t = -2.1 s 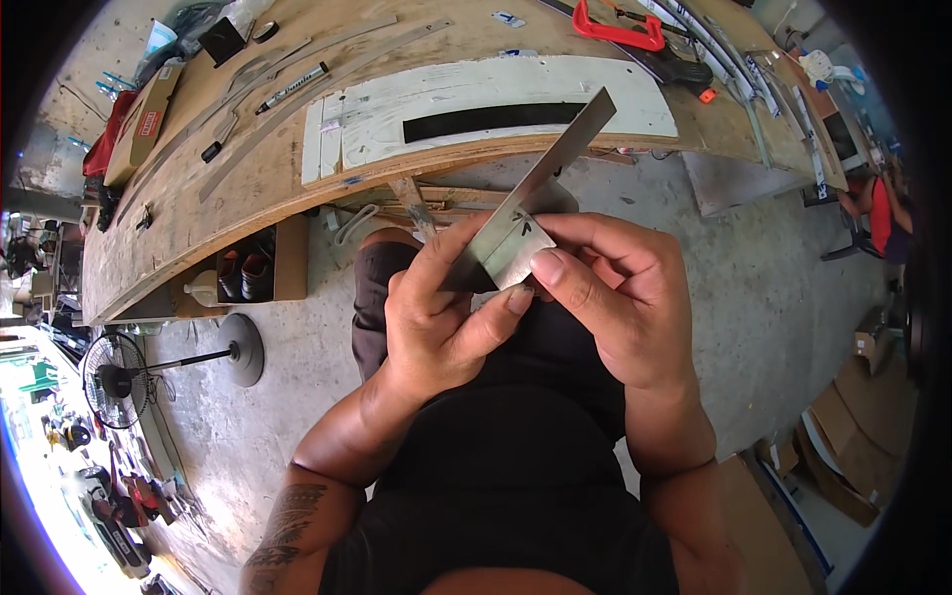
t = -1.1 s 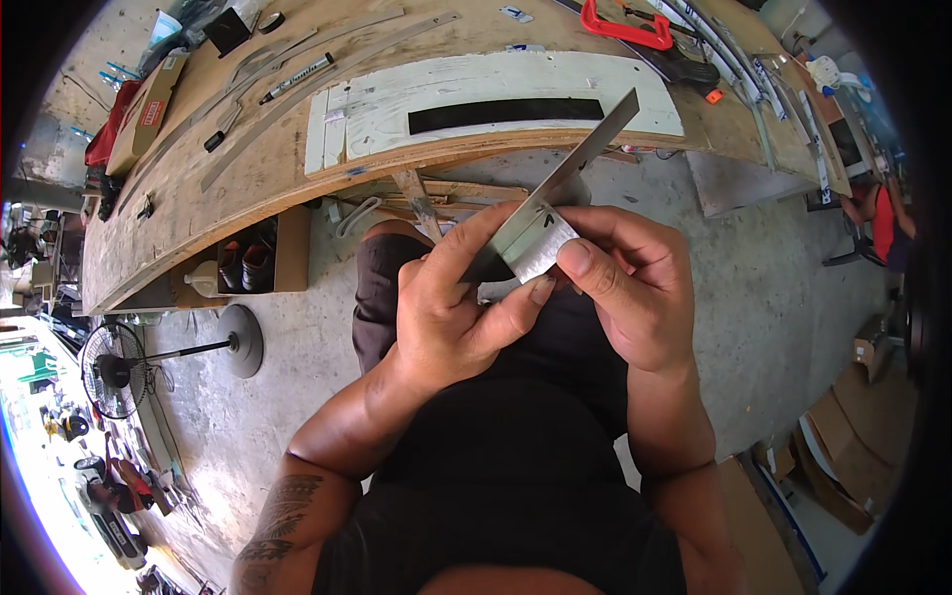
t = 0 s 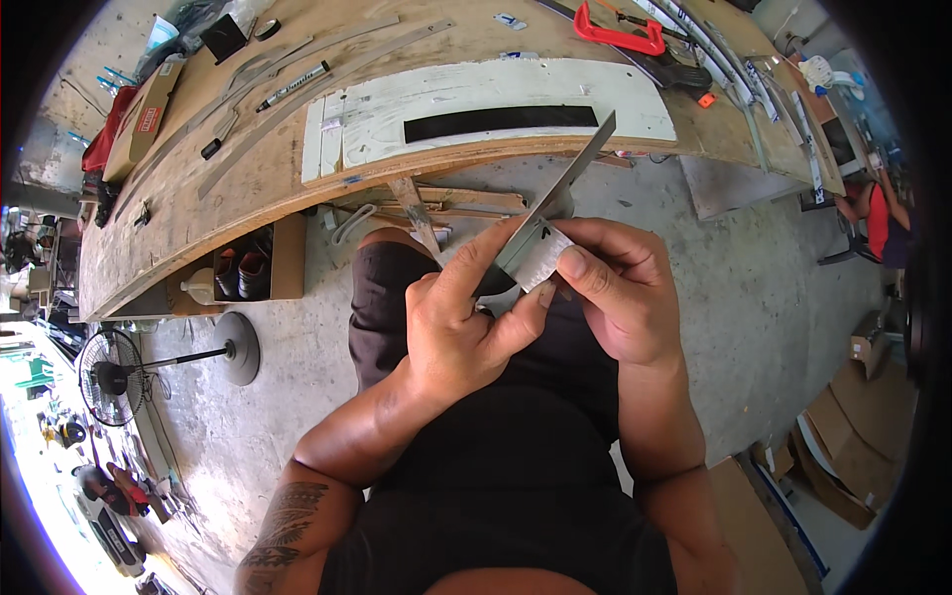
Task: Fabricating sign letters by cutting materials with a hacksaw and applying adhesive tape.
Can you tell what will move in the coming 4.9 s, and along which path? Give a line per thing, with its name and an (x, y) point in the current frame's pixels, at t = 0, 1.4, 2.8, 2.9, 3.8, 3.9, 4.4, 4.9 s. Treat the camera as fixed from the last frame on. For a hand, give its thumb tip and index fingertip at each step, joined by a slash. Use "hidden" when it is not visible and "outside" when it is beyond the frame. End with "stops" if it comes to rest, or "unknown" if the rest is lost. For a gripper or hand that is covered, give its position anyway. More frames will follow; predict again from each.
flat metal letter P: (547, 202) (486, 178) (482, 167) (484, 167) (487, 158) (486, 158) (515, 162) (515, 158)
short marked metal strip: (537, 256) hidden (605, 201) (604, 201) (619, 192) (614, 191) (533, 188) (495, 238)
left hand: (546, 288)/(516, 214) (486, 228)/(485, 193) (447, 196)/(465, 170) (448, 199)/(466, 173) (443, 187)/(461, 157) (444, 189)/(460, 159) (495, 236)/(501, 170) (495, 253)/(499, 172)
right hand: (569, 251)/(541, 228) (504, 259)/(513, 252) (609, 211)/(581, 224) (610, 212)/(581, 225) (618, 212)/(588, 213) (611, 210)/(583, 211) (548, 231)/(555, 213) (535, 251)/(533, 235)

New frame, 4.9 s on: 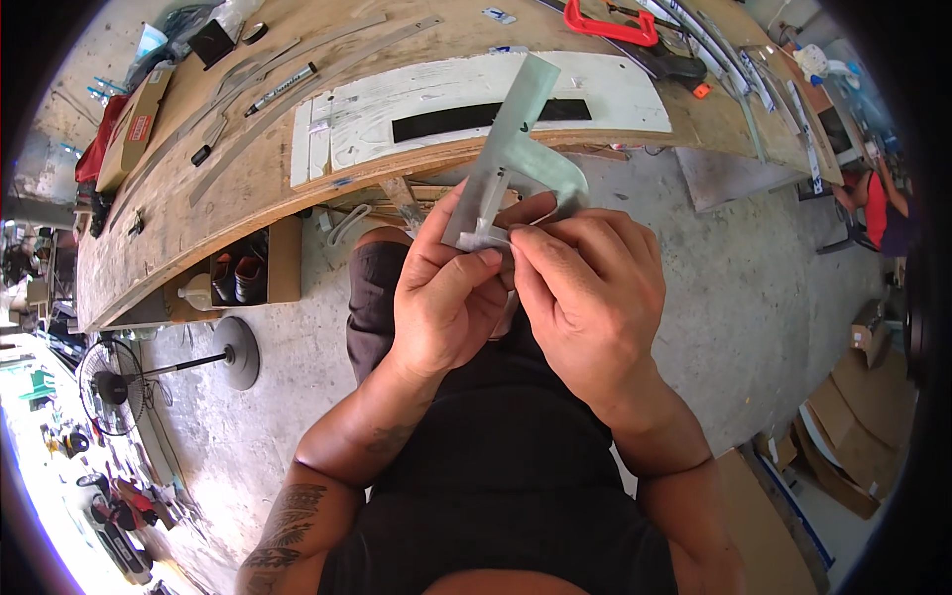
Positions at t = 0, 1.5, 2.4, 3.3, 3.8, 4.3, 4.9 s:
flat metal letter P: (506, 155) (455, 213) (427, 290) (477, 282) (531, 298) (523, 275) (508, 210)
short marked metal strip: (488, 238) (505, 304) (452, 360) (476, 358) (484, 366) (471, 348) (485, 298)
hacksaw with orange blade: (625, 42) (625, 42) (549, 0) outside stops
red C-clamp: (610, 28) (610, 28) (585, 24) outside stops
left hand: (489, 253)/(490, 169) (433, 263)/(432, 217) (406, 337)/(408, 297) (467, 305)/(475, 279) (516, 310)/(530, 292) (490, 285)/(503, 260) (478, 222)/(480, 201)
right hand: (529, 249)/(526, 233) (572, 244)/(589, 211) (664, 77)/(644, 42) (520, 266)/(476, 210) (567, 325)/(553, 304) (691, 210)/(680, 189) (788, 195)/(793, 187)

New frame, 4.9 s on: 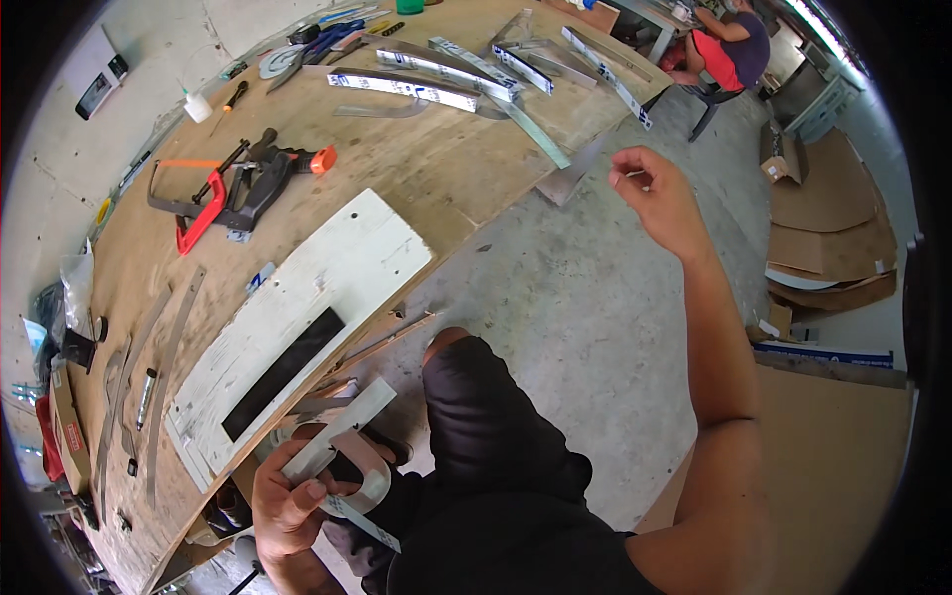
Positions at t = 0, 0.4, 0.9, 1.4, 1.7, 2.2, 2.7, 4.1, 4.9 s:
flat metal letter P: (339, 443) (285, 409) (246, 361) (242, 311) (253, 300) (260, 310) (264, 319) (227, 264) (215, 245)
short marked metal strip: (363, 524) (321, 501) (285, 447) (292, 408) (292, 391) (303, 401) (309, 410) (267, 339) hidden
metal letter with curved face and long taped wall: (605, 73) (605, 73) (600, 77) (608, 75) (598, 58) stops
narrow metal letter with long wall: (512, 33) (512, 33) (512, 33) (512, 33) (512, 33) (512, 33) (512, 33) (497, 38) (479, 19)
left hand: (317, 485)/(320, 441) (259, 466)/(259, 420) (216, 394)/(217, 369) (211, 349)/(217, 322) (223, 338)/(228, 316) (232, 341)/(226, 320) (238, 353)/(232, 336) (194, 296)/(205, 283) (190, 271)/(197, 261)
right hand: (614, 176)/(616, 160) (632, 87)/(630, 72) (601, 85)/(591, 77) (598, 78)/(594, 65) (597, 62)/(592, 55) (523, 78)/(530, 60) (522, 82)/(530, 60) (503, 41)/(513, 31) (495, 19)/(501, 14)

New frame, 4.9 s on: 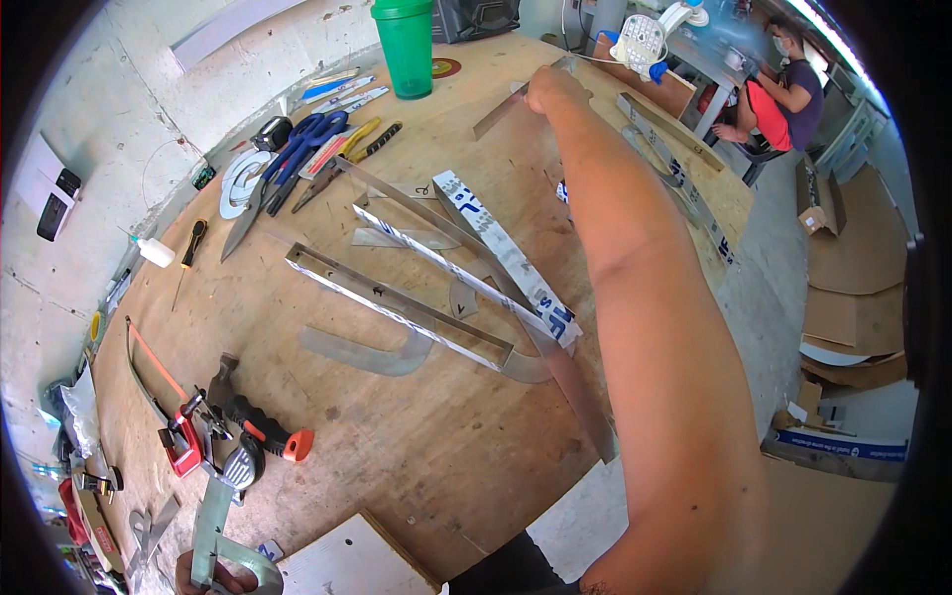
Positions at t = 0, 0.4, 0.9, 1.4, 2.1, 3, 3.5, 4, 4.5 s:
flat metal letter P: (217, 544) (216, 539) (209, 566) (211, 567) (223, 567) (205, 559) (196, 554) (194, 552) (192, 567)
metal letter with curved face and long taped wall: (672, 167) (672, 167) (674, 165) (674, 167) (678, 151) (612, 130) (610, 111) (591, 106) (591, 106)
left hand: outside/(207, 558) outside/(203, 561) outside/(192, 571) outside/(193, 571) outside/(206, 584) outside/(188, 569) outside/(179, 559) outside/(179, 559) outside/(179, 576)
right hand: (539, 91)/(546, 81) (598, 93)/(599, 67) (677, 185)/(676, 168) (675, 187)/(676, 166) (672, 157)/(673, 153) (594, 103)/(601, 100) (575, 95)/(589, 94) (520, 112)/(538, 110) (502, 93)/(519, 92)

